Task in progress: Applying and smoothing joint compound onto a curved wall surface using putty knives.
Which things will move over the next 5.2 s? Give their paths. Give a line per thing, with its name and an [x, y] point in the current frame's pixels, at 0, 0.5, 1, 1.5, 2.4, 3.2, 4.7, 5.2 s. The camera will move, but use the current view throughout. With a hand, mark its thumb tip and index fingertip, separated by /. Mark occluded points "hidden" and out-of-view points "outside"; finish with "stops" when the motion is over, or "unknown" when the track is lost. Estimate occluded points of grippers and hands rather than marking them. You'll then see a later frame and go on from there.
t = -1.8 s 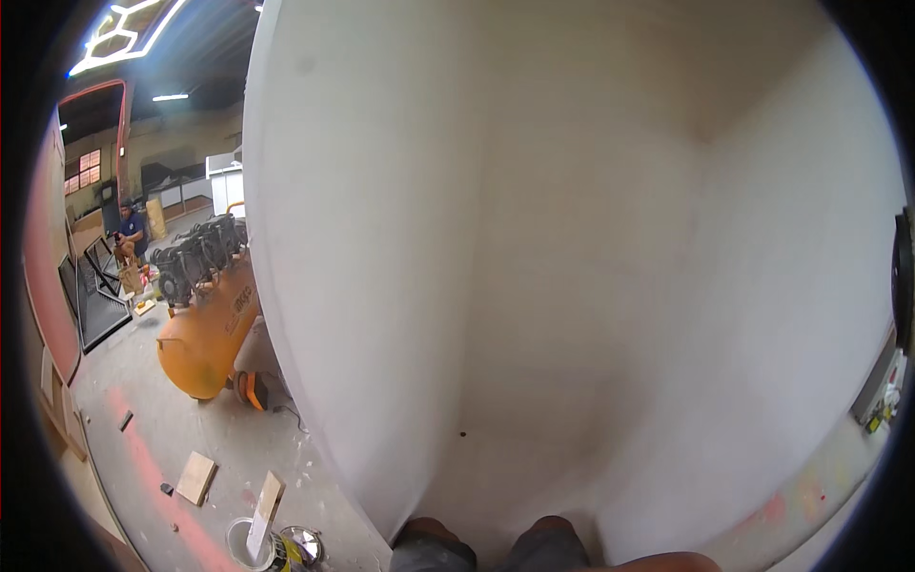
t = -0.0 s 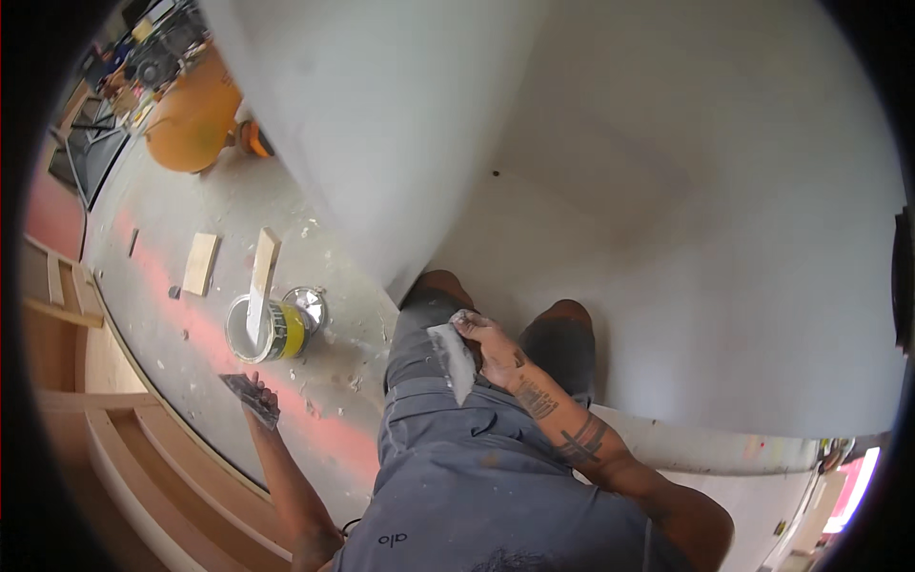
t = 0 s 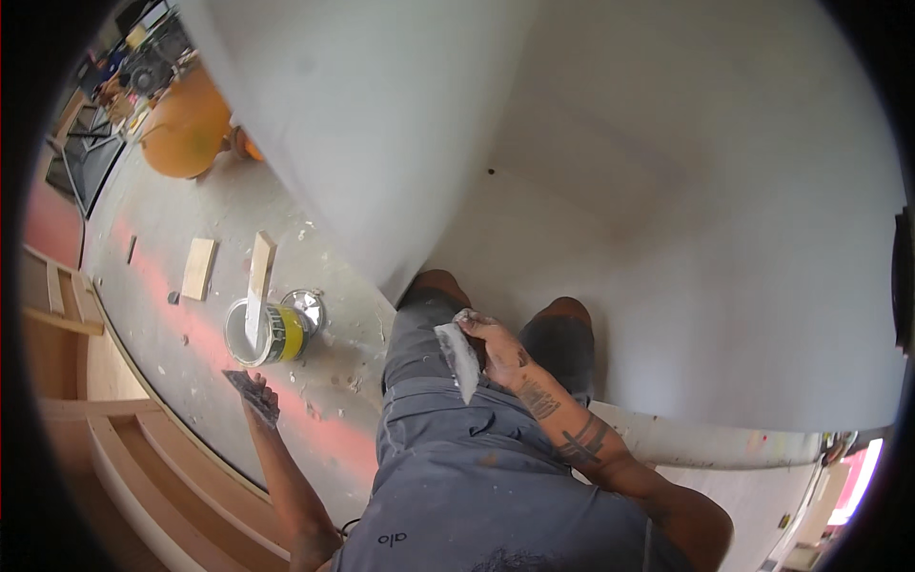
dark mottled steel putty scraper: [250, 396] [255, 373] [266, 391] [267, 541] [366, 379] [499, 302] [492, 286] [530, 268]
white-coated steel putty scraper: [457, 359] [535, 376] [524, 352] [513, 329] [600, 347] [568, 401] [587, 302] [636, 306]
yellow-labelled can of compound: [263, 332] [263, 332] [273, 349] [294, 455] [554, 404] [526, 273] [537, 293] [537, 293]
wooden stirring stick: [259, 287] [259, 287] [266, 309] [282, 430] [623, 360] [590, 275] [619, 242] [678, 222]
left hand: [238, 376]/[252, 372] [252, 346]/[273, 334] [247, 354]/[256, 337] [255, 480]/[267, 468] [422, 337]/[455, 377] [516, 264]/[522, 257] [482, 263]/[483, 270] [514, 243]/[513, 250]
right hand: [462, 318]/[457, 322] [551, 343]/[542, 341] [543, 318]/[532, 320] [530, 296]/[520, 297] [606, 343]/[619, 317] [585, 368]/[565, 373] [609, 243]/[613, 247] [669, 228]/[670, 230]

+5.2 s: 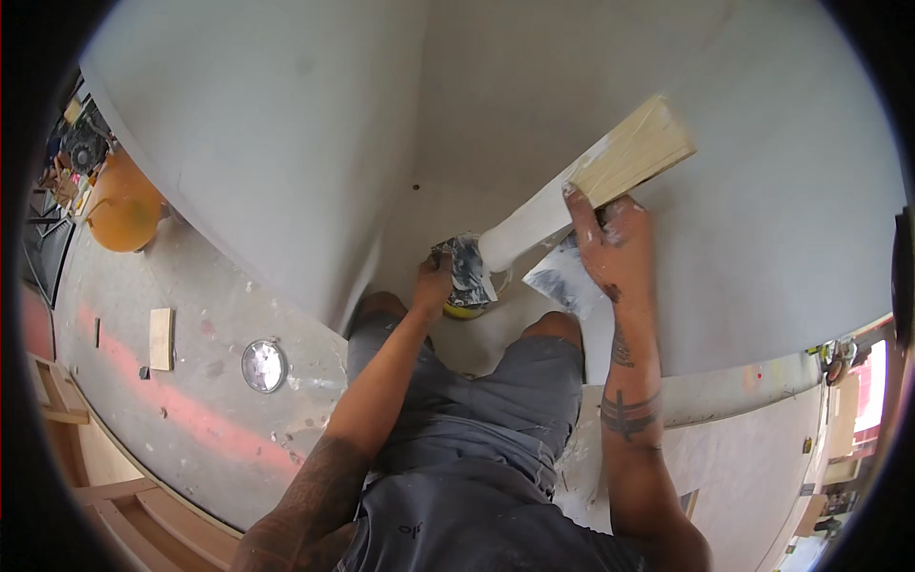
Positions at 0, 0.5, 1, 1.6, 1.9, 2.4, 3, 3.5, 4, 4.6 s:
dark mottled steel putty scraper: [467, 270] [459, 254] [468, 238] [498, 260] [458, 267] [466, 317] [481, 312] [528, 266] [628, 115] [717, 24]
white-coated steel putty scraper: [563, 277] [516, 305] [508, 323] [509, 269] [522, 254] [507, 309] [529, 316] [557, 335] [528, 326] [507, 324]
wooden stirring stick: [583, 183] [533, 238] [571, 253] stops
left hand: [445, 250]/[448, 256] [454, 250]/[459, 264] [456, 245]/[456, 239] [485, 278]/[512, 253] [459, 281]/[475, 253] [454, 288]/[475, 283] [466, 284]/[483, 280] [510, 222]/[533, 229] [620, 91]/[616, 97] [719, 12]/[717, 18]
right hand: [576, 191]/[580, 195] [521, 249]/[533, 241] [508, 300]/[511, 311] [531, 260]/[518, 251] [554, 263]/[536, 250] [514, 353]/[498, 330] [535, 356]/[533, 326] [551, 349]/[556, 321] [534, 341]/[528, 333] [512, 334]/[507, 330]

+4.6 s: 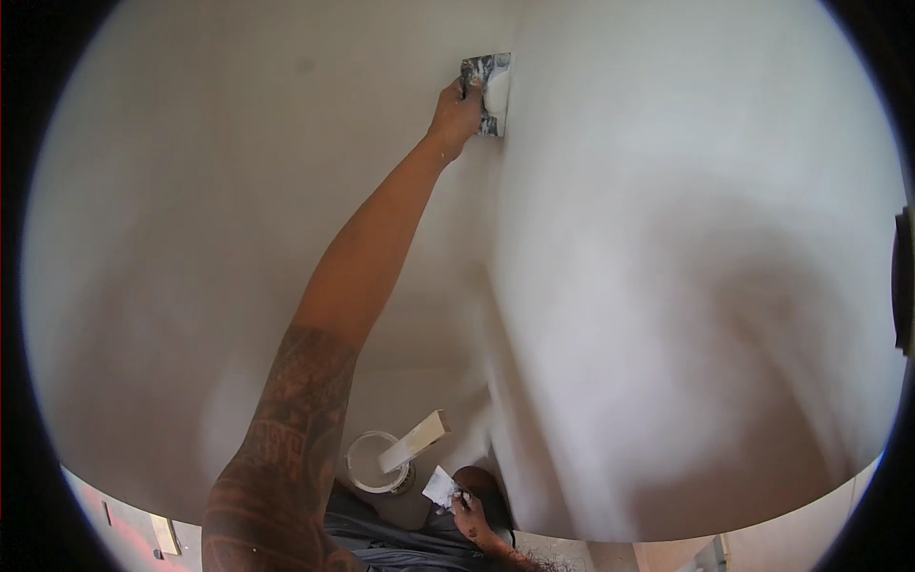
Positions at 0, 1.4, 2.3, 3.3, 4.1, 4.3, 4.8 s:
dark mottled steel putty scraper: [488, 94] [698, 104] [434, 395] [421, 516] [477, 110] [482, 108] [506, 106]
white-coated steel putty scraper: [443, 489] [439, 492] [509, 510] [459, 512] [474, 538] [483, 535] [468, 539]
left hand: [479, 79]/[486, 86] [739, 128]/[686, 106] [412, 442]/[411, 408] [401, 502]/[425, 487] [466, 100]/[471, 107] [473, 98]/[479, 108] [497, 97]/[505, 108]
right hand: [451, 496]/[447, 494] [448, 494]/[443, 495] [534, 515]/[523, 501] [459, 554]/[434, 538] [479, 549]/[476, 530] [490, 550]/[486, 530] [475, 550]/[469, 533]

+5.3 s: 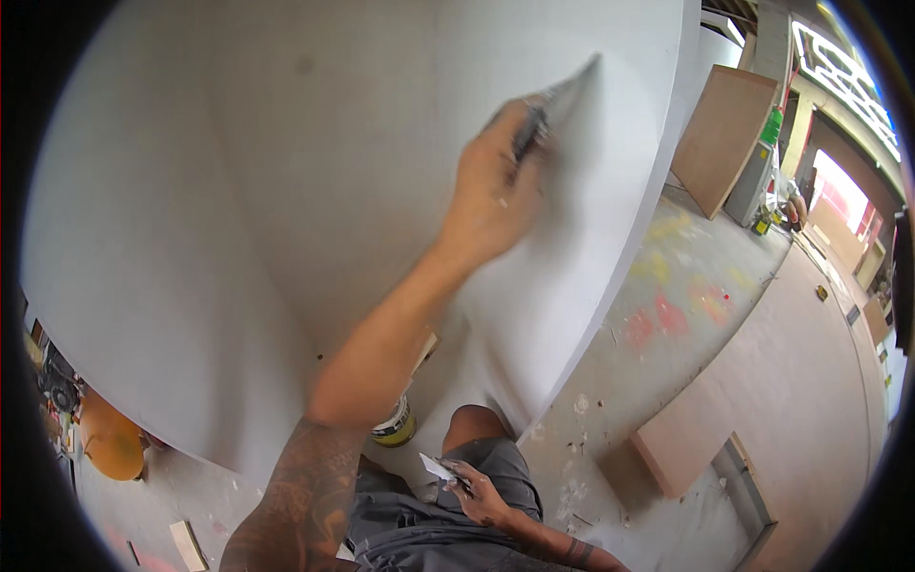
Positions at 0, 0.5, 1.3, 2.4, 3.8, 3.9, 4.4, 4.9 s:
dark mottled steel putty scraper: [550, 109] [590, 333] [428, 387] [421, 112] [593, 268] [598, 285] [473, 384] [412, 402]
white-coated steel putty scraper: [440, 470] [463, 457] [482, 379] [468, 447] [463, 460] [468, 461] [490, 429] [501, 393]
left hand: [546, 136]/[548, 110] [543, 359]/[589, 330] [416, 420]/[439, 387] [414, 102]/[420, 106] [550, 312]/[588, 256] [553, 324]/[595, 270] [463, 412]/[471, 375] [414, 425]/[428, 399]
right hand: [450, 481]/[441, 463] [466, 462]/[463, 447] [473, 413]/[498, 381] [473, 464]/[463, 437] [470, 481]/[459, 454] [471, 481]/[460, 454] [493, 445]/[507, 422] [491, 418]/[505, 389]

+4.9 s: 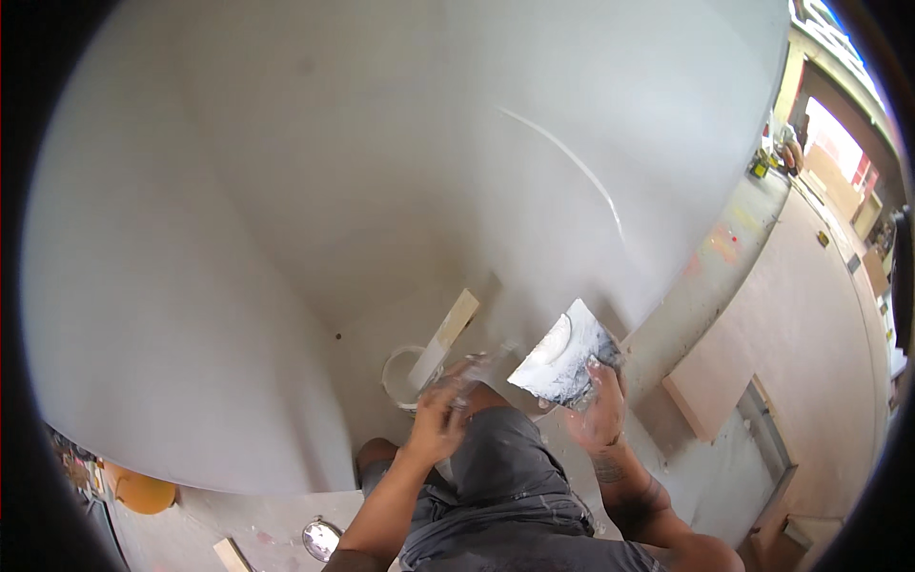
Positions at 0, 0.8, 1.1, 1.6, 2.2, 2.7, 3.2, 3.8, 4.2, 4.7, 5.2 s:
dark mottled steel putty scraper: [469, 379] [424, 103] [427, 87] [462, 112] [640, 283] [562, 373] [482, 371] [420, 181] [431, 108] [467, 130] [599, 287]
white-coated steel putty scraper: [566, 356] [531, 400] [543, 423] [541, 421] [551, 430] [562, 395] [565, 371] [523, 395] [539, 424] [540, 422] [541, 445]
left hand: [473, 402]/[488, 373] [412, 107]/[419, 108] [424, 86]/[429, 90] [461, 117]/[463, 113] [612, 315]/[648, 269] [551, 395]/[576, 364] [477, 384]/[477, 361] [404, 182]/[411, 180] [427, 107]/[428, 108] [464, 139]/[465, 136] [577, 318]/[601, 278]
right hand: [559, 384]/[568, 350] [547, 422]/[529, 395] [550, 444]/[540, 417] [551, 442]/[537, 414] [555, 447]/[542, 420] [561, 415]/[573, 394] [564, 399]/[576, 365] [540, 418]/[520, 389] [548, 445]/[535, 418] [553, 444]/[540, 415] [548, 463]/[538, 439]

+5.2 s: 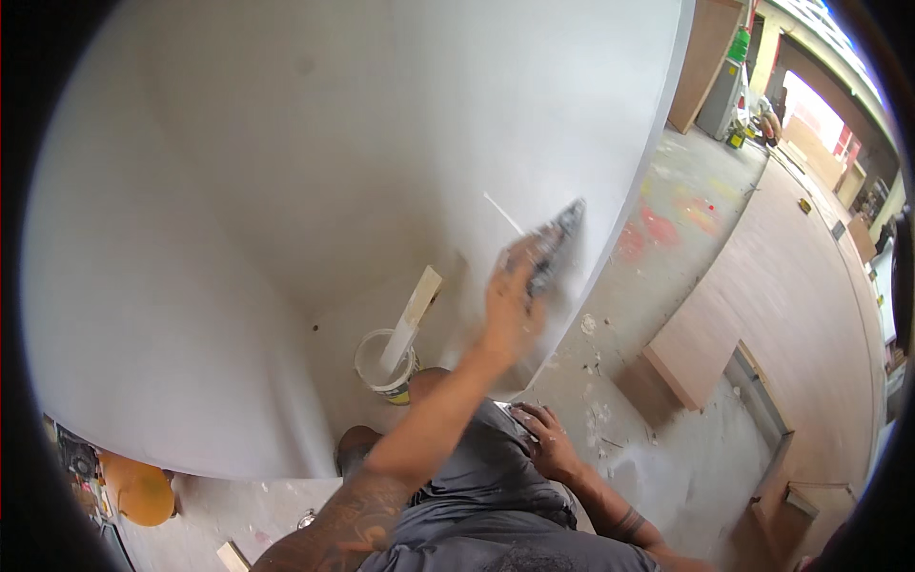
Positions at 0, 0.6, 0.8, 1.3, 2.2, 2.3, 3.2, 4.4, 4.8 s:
dark mottled steel putty scraper: [552, 247] [555, 384] [532, 374] [451, 365] [390, 111] [390, 109] [510, 242] [384, 268] [365, 98]
white-coated steel putty scraper: [515, 419] [540, 340] [554, 333] [482, 355] [526, 408] [528, 410] [515, 415] [511, 351] [530, 393]
left hand: [533, 281]/[551, 238] [521, 401]/[556, 378] [494, 396]/[526, 370] [431, 355]/[450, 348] [386, 111]/[388, 110] [386, 111]/[389, 111] [505, 267]/[505, 239] [369, 291]/[371, 286] [360, 96]/[365, 99]
right hand: [524, 437]/[511, 413] [557, 384]/[550, 362] [550, 389]/[558, 358] [489, 394]/[466, 376] [539, 429]/[524, 401] [540, 431]/[527, 403] [530, 438]/[513, 410] [515, 368]/[519, 345] [535, 407]/[540, 390]

